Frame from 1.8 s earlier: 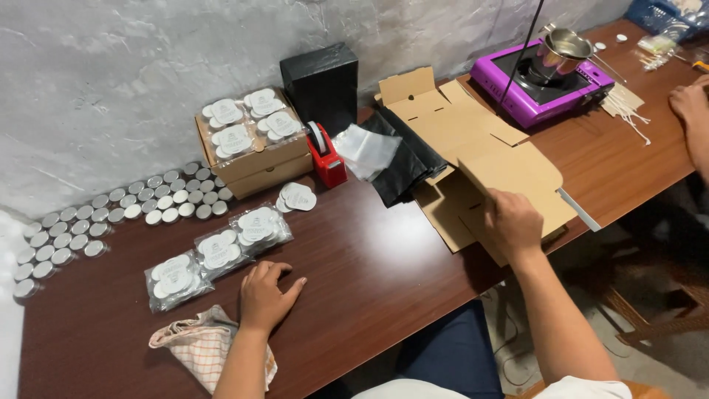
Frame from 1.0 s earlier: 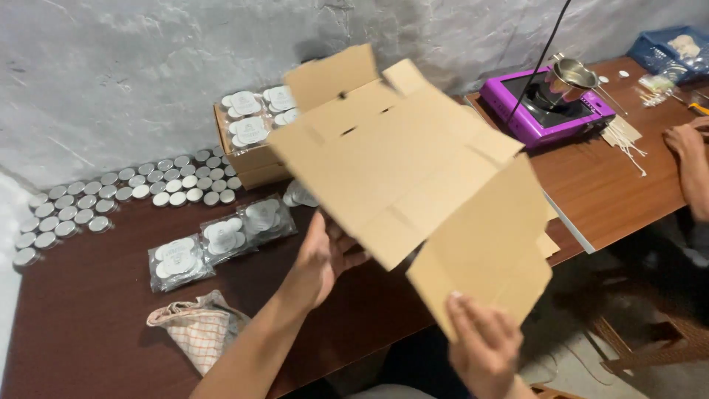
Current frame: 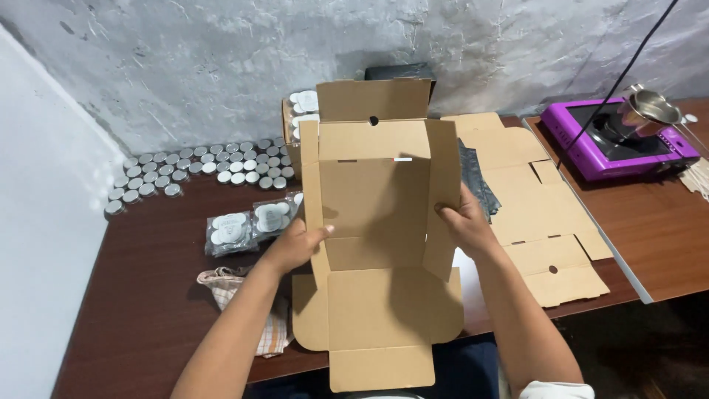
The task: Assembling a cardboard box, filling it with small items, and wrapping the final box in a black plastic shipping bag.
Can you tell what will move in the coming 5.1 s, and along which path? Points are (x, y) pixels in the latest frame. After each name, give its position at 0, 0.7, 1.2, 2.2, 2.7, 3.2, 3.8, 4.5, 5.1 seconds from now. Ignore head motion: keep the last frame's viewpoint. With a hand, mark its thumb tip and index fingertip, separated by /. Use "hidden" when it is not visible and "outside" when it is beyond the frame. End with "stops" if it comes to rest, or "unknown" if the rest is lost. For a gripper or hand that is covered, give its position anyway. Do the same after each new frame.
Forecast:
brown cardboard mailer box: (377, 222) (375, 247) (373, 261) (371, 265) (369, 268) (374, 264) (381, 275) (383, 285) (379, 288)
left hand: (330, 233)/(331, 234) (336, 192)/(338, 189) (331, 199)/(328, 188) (330, 205)/(340, 198) (354, 216)/(355, 195) (355, 204)/(348, 190) (296, 247)/(290, 250) (327, 300)/(306, 272) (324, 301)/(306, 275)
right hand: (433, 207)/(429, 183) (414, 194)/(405, 183) (425, 193)/(419, 181) (417, 205)/(409, 188) (411, 209)/(399, 173) (421, 207)/(421, 168) (509, 266)/(515, 247) (426, 211)/(431, 188) (320, 231)/(297, 195)

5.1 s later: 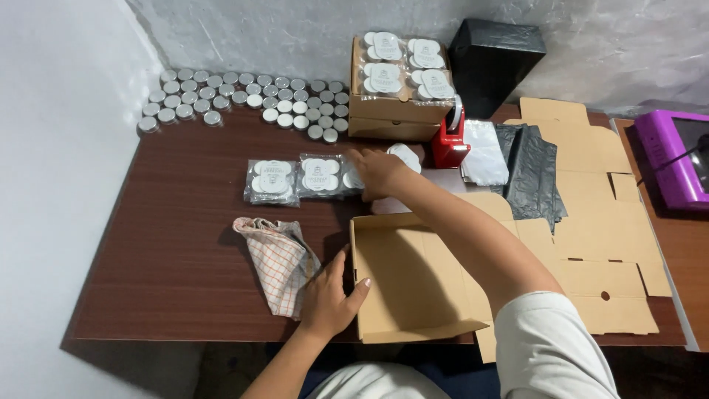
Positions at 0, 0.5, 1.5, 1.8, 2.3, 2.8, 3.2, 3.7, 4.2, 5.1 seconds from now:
brown cardboard mailer box: (427, 279) (429, 285) (427, 287) (426, 287) (423, 284) (421, 283) (421, 285) (420, 283) (410, 275) (423, 257)
clear packet of tealight candles: (357, 175) (369, 245) (376, 244) (373, 244) (374, 243) (371, 251) (374, 251) (372, 242) stops
clear packet of tealight candles: (320, 176) (320, 176) (320, 176) (320, 176) (320, 176) (320, 176) (320, 176) (320, 176) (312, 179) (413, 274)
right hand: (367, 200)/(348, 154) (391, 277)/(367, 217) (383, 275)/(397, 221) (384, 273)/(383, 221) (377, 273)/(392, 226) (370, 268)/(396, 227) (391, 289)/(400, 222) (383, 282)/(388, 208) (320, 212)/(303, 148) (408, 300)/(429, 255)

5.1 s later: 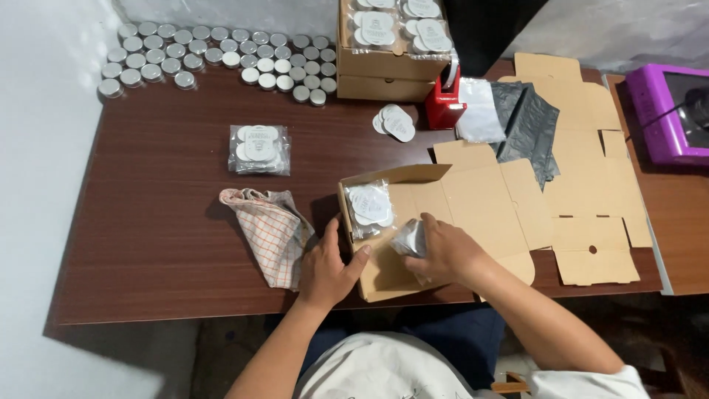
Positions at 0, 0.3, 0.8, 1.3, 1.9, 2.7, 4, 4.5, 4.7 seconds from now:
brown cardboard mailer box: (419, 222) (420, 224) (420, 224) (422, 228) (422, 228) (419, 228) (417, 238) stops
clear packet of tealight candles: (410, 239) (380, 251) (381, 262) (419, 263) stops
clear packet of tealight candles: (259, 149) (259, 149) (259, 149) (265, 148) (396, 149) (485, 223) stops
left hand: (369, 248)/(335, 220) (370, 247)/(336, 220) (367, 242)/(335, 220) (299, 152)/(244, 122) (372, 180)/(379, 130) (431, 201)/(435, 167) (436, 209)/(414, 209) (436, 254)/(411, 231) (438, 258)/(411, 231)
right hand: (405, 265)/(424, 220) (363, 266)/(399, 222) (392, 254)/(405, 223) (449, 249)/(459, 217) (459, 249)/(470, 216) (468, 269)/(479, 262) (429, 283)/(428, 246) (426, 282)/(426, 247) (484, 278)/(501, 259)

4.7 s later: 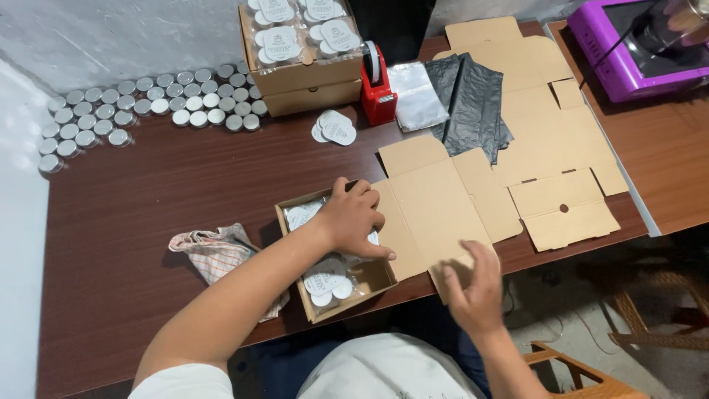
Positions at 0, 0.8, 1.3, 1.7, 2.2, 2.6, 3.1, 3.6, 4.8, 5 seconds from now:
brown cardboard mailer box: (371, 244) (380, 241) (355, 235) (339, 236) (342, 237) (344, 227) (341, 232) (336, 233) (350, 231) (350, 231)
left hand: (394, 257)/(369, 234) (390, 250)/(372, 230) (379, 210)/(358, 183) (294, 178)/(292, 150) (305, 188)/(316, 184) (298, 183)/(306, 182) (288, 203)/(291, 202) (297, 222)/(293, 178) (312, 285)/(295, 223) (313, 283)/(299, 228)
right hand: (446, 267)/(460, 243) (482, 251)/(493, 238) (439, 247)/(420, 223) (415, 279)/(398, 257) (374, 294)/(407, 236) (385, 258)/(409, 212) (372, 291)/(406, 217) (390, 286)/(406, 207) (396, 270)/(402, 211) (392, 270)/(398, 220)

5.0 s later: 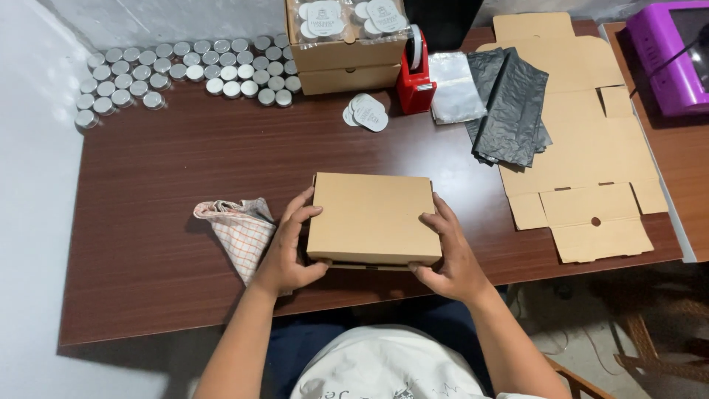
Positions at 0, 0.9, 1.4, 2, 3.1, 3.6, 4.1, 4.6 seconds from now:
brown cardboard mailer box: (372, 219) (367, 227) (362, 231) (375, 234) (347, 225) (335, 258) stops
black plastic shipping bag: (511, 111) (511, 111) (511, 111) (513, 111) (542, 118) (398, 191) (408, 212) (409, 228)
left hand: (330, 267)/(322, 211) (350, 244)/(309, 194) (347, 245)/(305, 192) (348, 263)/(310, 192) (328, 252)/(292, 190) (383, 187)/(380, 170) (362, 210)/(381, 196) (317, 201)/(323, 196)
right hand: (411, 264)/(424, 214) (413, 237)/(432, 197) (404, 232)/(423, 189) (502, 144)/(536, 128) (605, 88)/(621, 69) (442, 171)/(441, 157) (468, 193)/(470, 184) (506, 204)/(515, 193)

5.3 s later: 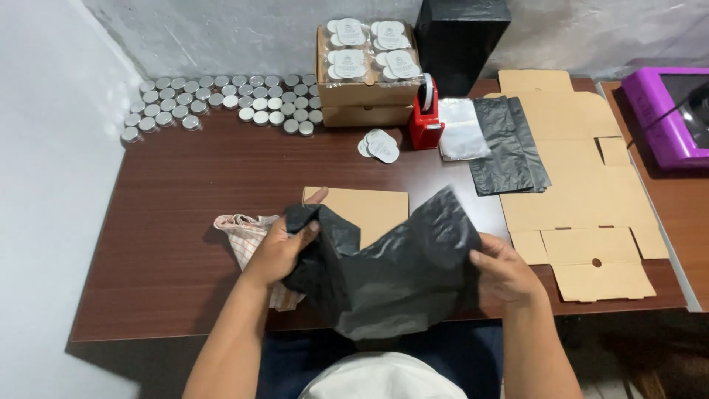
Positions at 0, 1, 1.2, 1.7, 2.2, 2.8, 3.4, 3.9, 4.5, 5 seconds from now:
brown cardboard mailer box: (357, 219) (357, 219) (357, 219) (357, 219) (360, 240) (383, 306) stops
black plastic shipping bag: (388, 269) (397, 259) (406, 250) (455, 228) (453, 212) (424, 208) (395, 191) (391, 192) (389, 197) (377, 177)
left hand: (321, 220)/(325, 191) (263, 230)/(309, 194) (297, 234)/(335, 203) (379, 239)/(394, 190) (354, 235)/(332, 195) (370, 295)/(332, 270) (344, 194)/(347, 182) (348, 225)/(339, 206) (335, 204)/(351, 199) (340, 223)/(317, 185)
right hand: (469, 254)/(454, 238) (498, 225)/(501, 205) (485, 231)/(522, 201) (460, 263)/(475, 228) (436, 256)/(456, 229) (427, 258)/(417, 239) (451, 212)/(440, 199) (413, 200)/(398, 207) (415, 198)/(405, 186) (432, 201)/(443, 204)

